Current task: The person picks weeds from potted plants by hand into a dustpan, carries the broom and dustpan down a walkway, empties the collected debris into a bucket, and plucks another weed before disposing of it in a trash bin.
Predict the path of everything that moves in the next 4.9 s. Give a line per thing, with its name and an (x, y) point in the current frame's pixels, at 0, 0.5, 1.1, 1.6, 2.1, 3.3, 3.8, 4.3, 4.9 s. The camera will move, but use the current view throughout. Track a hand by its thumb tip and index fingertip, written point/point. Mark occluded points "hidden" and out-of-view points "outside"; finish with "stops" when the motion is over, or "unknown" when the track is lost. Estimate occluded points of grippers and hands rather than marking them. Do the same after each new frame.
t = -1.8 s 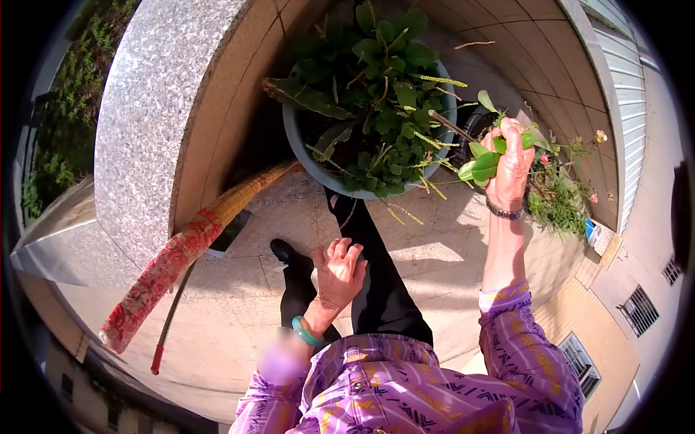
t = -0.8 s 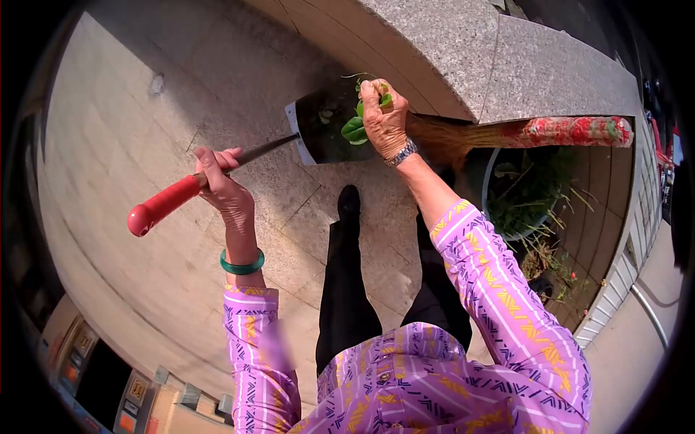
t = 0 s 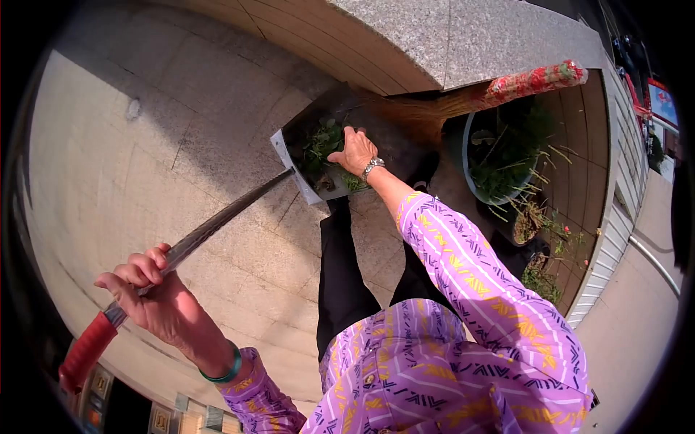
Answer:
long-handled metal dustpan with red grip: (317, 156) (372, 164) (358, 153) (357, 138) stops
left hand: (101, 279)/(141, 292) (153, 260)/(199, 281) (247, 194)/(277, 194) (287, 175)/(305, 171) (331, 186)/(321, 196) (401, 248)/(394, 251) stops
right hand: (335, 152)/(348, 137) (445, 160)/(439, 157) (505, 133)/(493, 126) (506, 176)/(504, 174) (508, 174)/(507, 170) (497, 172)/(500, 170) (499, 168)/(500, 167) (509, 174)/(510, 173) (500, 169)/(502, 169)

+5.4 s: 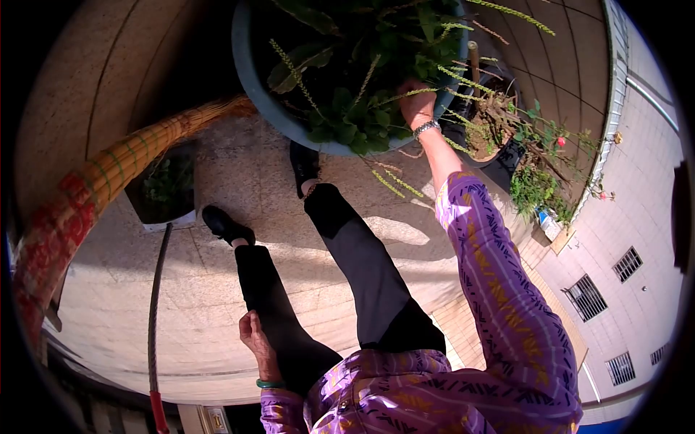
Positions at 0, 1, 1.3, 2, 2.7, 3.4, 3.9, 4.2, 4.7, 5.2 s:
left hand: (254, 314)/(255, 314) (253, 314)/(255, 314) (260, 314)/(260, 313) (318, 125)/(303, 106) (350, 170)/(357, 150) (349, 187)/(355, 163) (345, 205)/(346, 172) (277, 269)/(253, 256) (178, 352)/(166, 351) (180, 380)/(154, 373)
right hand: (403, 88)/(402, 87) (389, 84)/(390, 83) (384, 99)/(383, 93) (351, 103)/(342, 101) (351, 98)/(349, 103) (344, 121)/(344, 120) (402, 102)/(403, 101) (414, 100)/(411, 111) (152, 262)/(168, 262) (143, 281)/(149, 268)

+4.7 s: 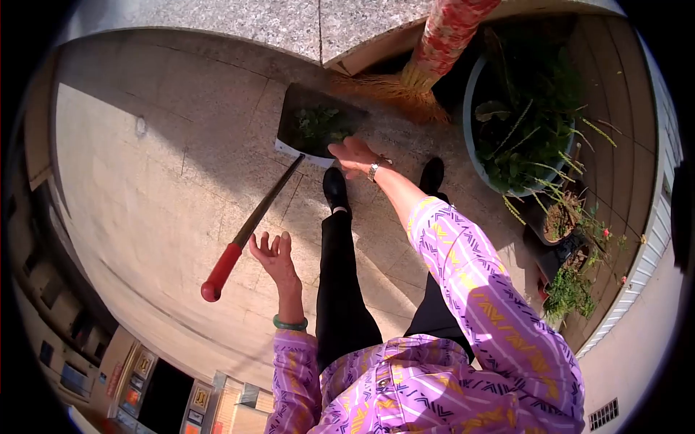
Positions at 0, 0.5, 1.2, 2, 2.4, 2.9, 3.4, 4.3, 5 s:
long-handled metal dustpan with red grip: (314, 132) (314, 132) (306, 136) (253, 109) (238, 101) (242, 92) (230, 88) (215, 97) (182, 111)
straw broom with red floral handle: (424, 71) (424, 71) (435, 67) (383, 223) (406, 229) (320, 228) (326, 217) (243, 293) (240, 298)
left hand: (287, 236)/(257, 234) (275, 259)/(240, 236) (181, 281)/(194, 276) (117, 226)/(122, 226) (103, 153)/(106, 153) (112, 108)/(117, 112) (95, 88)/(97, 92) (76, 145)/(82, 141) (58, 186)/(65, 186)
right hand: (334, 149)/(343, 161) (309, 156)/(318, 154) (456, 65)/(441, 64) (381, 237)/(365, 229) (380, 257)/(407, 248) (294, 283)/(319, 269) (291, 217)/(301, 219) (211, 310)/(221, 305) (226, 308)/(221, 305)

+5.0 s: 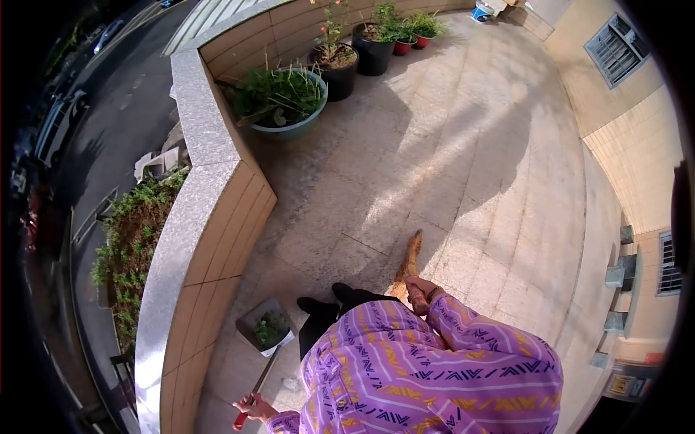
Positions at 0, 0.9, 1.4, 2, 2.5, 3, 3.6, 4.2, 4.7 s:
long-handled metal dustpan with red grip: (267, 329) (275, 365) (282, 377) (285, 370) (285, 367) (282, 365) stops
straw broom with red floral handle: (408, 273) (383, 331) (385, 324) (384, 310) (382, 312) (380, 317) (379, 315) (377, 315) (380, 310)
left hand: (234, 402)/(242, 401) (244, 428)/(253, 424) outside/(263, 433) outside/(265, 430) outside/(266, 427) (260, 432)/(269, 426) (264, 433)/(271, 426) outside/(276, 427) outside/(278, 428)
right hand: (407, 280)/(408, 288) (385, 345)/(390, 344) (384, 337)/(390, 338) (389, 321)/(393, 325) (387, 324)/(395, 326) (387, 327)/(396, 327) (387, 325)/(398, 326) (384, 329)/(398, 327) (395, 318)/(399, 309)

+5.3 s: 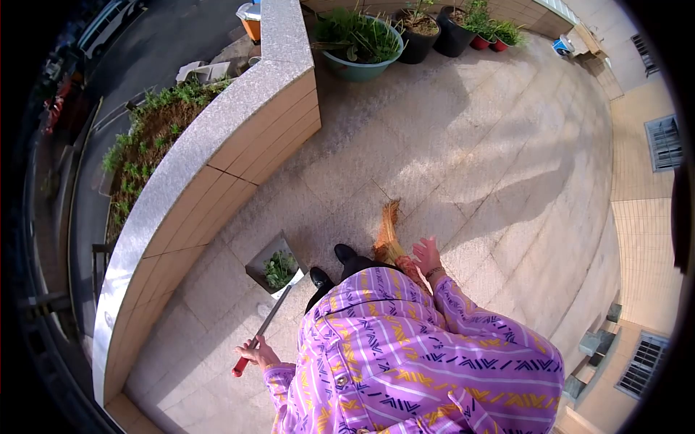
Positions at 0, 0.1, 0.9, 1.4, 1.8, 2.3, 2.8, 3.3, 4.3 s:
long-handled metal dustpan with red grip: (276, 269) (280, 266) (288, 261) (284, 261) (283, 260) (281, 260) (281, 264) (280, 265) (265, 285)
straw broom with red floral handle: (395, 253) (395, 253) (395, 253) (408, 250) (424, 226) (394, 220) (417, 213) (408, 219) (371, 227)
left hand: (234, 348)/(244, 344) (235, 345)/(244, 343) (235, 337)/(242, 339) (233, 340)/(240, 339) (228, 341)/(239, 337) (230, 344)/(242, 340) (232, 348)/(243, 344) (232, 348)/(243, 344) (235, 370)/(245, 365)
right hand: (431, 236)/(419, 240) (445, 230)/(420, 226) (424, 222)/(418, 230) (412, 259)/(412, 267) (412, 241)/(414, 241) (407, 245)/(407, 242) (411, 241)/(417, 232) (402, 251)/(409, 236) (365, 258)/(362, 257)

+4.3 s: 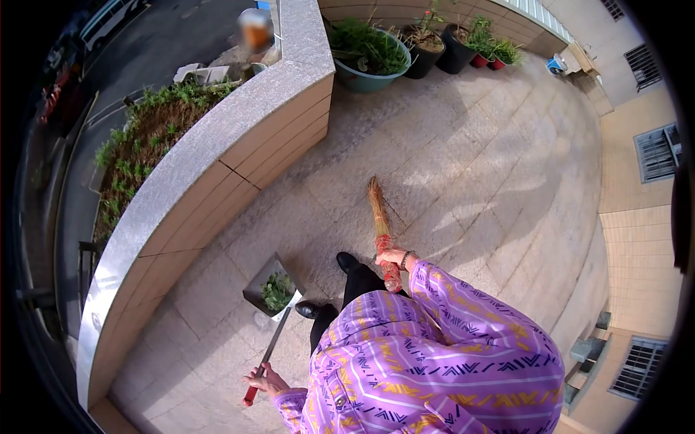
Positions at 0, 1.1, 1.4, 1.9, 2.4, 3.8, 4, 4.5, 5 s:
long-handled metal dustpan with red grip: (274, 290) (242, 327) (243, 332) (238, 341) (231, 339) (248, 341) (255, 343) (253, 333) (251, 331)
straw broom with red floral handle: (382, 233) (263, 259) (219, 293) (259, 259) (198, 305) (259, 285) (299, 269) (292, 295) (290, 285)
left hand: (241, 379)/(251, 373) (261, 394)/(266, 387) (267, 395)/(271, 387) (268, 398)/(272, 391) (264, 400)/(270, 392) (269, 396)/(273, 391) (270, 393)/(273, 390) (253, 366)/(257, 366) (253, 374)/(257, 372)
right hand: (379, 263)/(375, 262) (271, 276)/(275, 261) (236, 303)/(230, 285) (274, 266)/(277, 261) (208, 311)/(211, 310) (288, 289)/(287, 280) (322, 276)/(324, 270) (308, 309)/(311, 300) (320, 288)/(320, 282)

